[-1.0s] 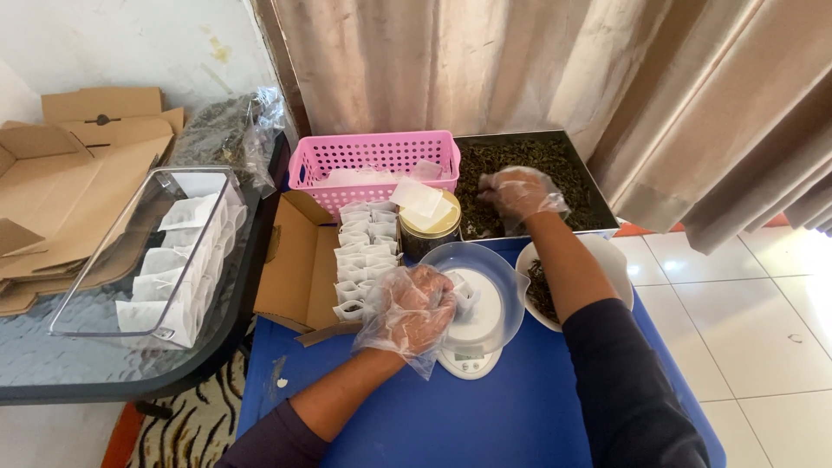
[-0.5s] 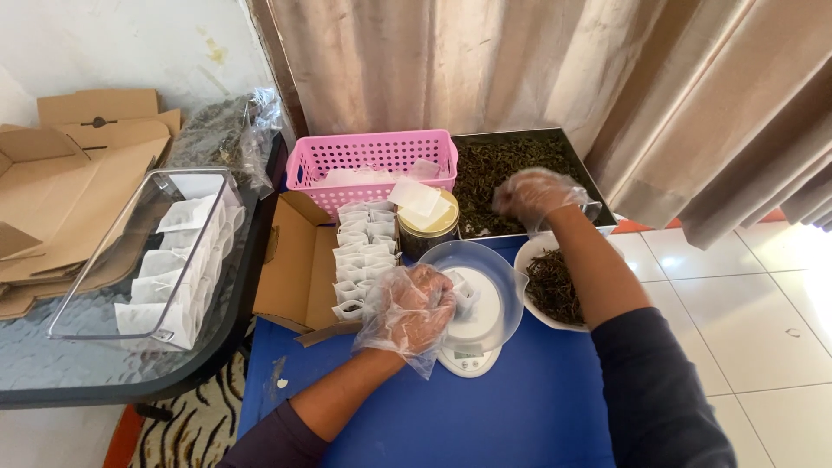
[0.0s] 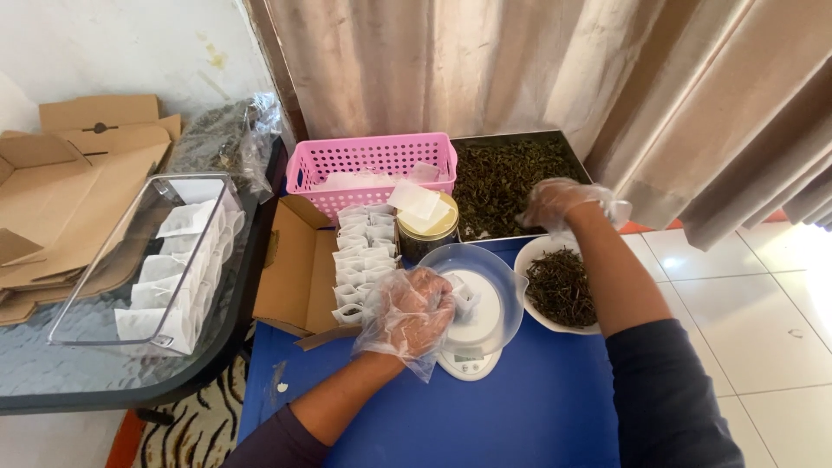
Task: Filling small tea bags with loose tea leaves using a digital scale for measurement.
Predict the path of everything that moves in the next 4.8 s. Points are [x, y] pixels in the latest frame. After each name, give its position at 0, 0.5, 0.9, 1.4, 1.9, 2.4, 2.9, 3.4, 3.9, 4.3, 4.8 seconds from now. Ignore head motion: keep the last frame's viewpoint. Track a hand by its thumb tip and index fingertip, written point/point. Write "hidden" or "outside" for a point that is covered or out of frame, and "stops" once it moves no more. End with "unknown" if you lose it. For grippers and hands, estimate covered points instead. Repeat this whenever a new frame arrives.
right hand: [534, 222]/[540, 215] [509, 213]/[509, 211] [495, 200]/[495, 198] [463, 280]/[458, 279] [467, 286]/[454, 303] [488, 290]/[489, 276] [537, 188]/[540, 188] [537, 205]/[540, 203] [530, 213]/[529, 218] [513, 246]/[512, 251] [496, 241]/[496, 247]

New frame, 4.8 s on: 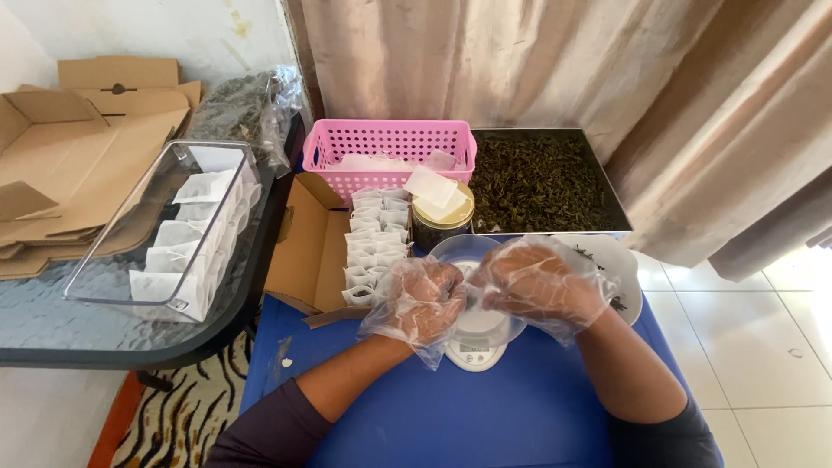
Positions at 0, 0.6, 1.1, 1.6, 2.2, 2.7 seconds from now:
left hand: [461, 287]/[457, 288] [461, 280]/[453, 290] [459, 277]/[453, 281] [461, 283]/[454, 284] [461, 285]/[455, 284] [472, 303]/[477, 313]
right hand: [512, 233]/[511, 239] [553, 173]/[554, 156] [522, 205]/[523, 197] [527, 193]/[526, 193] [487, 266]/[489, 267] [525, 233]/[527, 226]

